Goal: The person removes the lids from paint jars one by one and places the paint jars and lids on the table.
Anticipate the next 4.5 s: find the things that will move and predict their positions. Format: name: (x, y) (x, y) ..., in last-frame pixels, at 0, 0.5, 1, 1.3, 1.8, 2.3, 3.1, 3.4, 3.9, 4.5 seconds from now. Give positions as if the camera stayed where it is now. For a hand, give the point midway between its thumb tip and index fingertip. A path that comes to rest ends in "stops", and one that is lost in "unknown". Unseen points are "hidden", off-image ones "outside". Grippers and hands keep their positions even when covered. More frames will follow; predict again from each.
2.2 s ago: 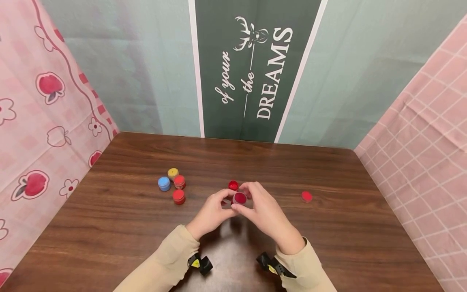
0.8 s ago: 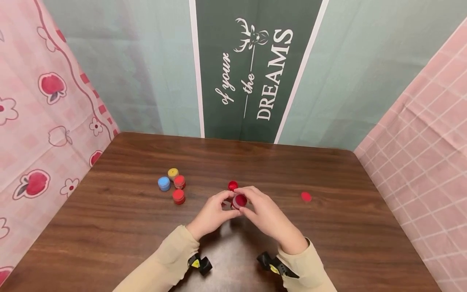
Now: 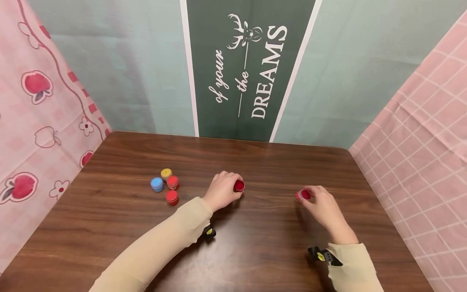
dark red jar lid with clear rim: (305, 195) (316, 198) stops
red paint jar with lid: (172, 197) (172, 197) (172, 197) (172, 197) (176, 201) (225, 211) (232, 201) stops
left hand: (246, 189) (247, 187) (224, 185) (182, 193) (182, 206) (231, 216) (237, 209) stops
right hand: (308, 196) (320, 200) (318, 200) (317, 199) (272, 199) (227, 210) (232, 206) (231, 206) stops

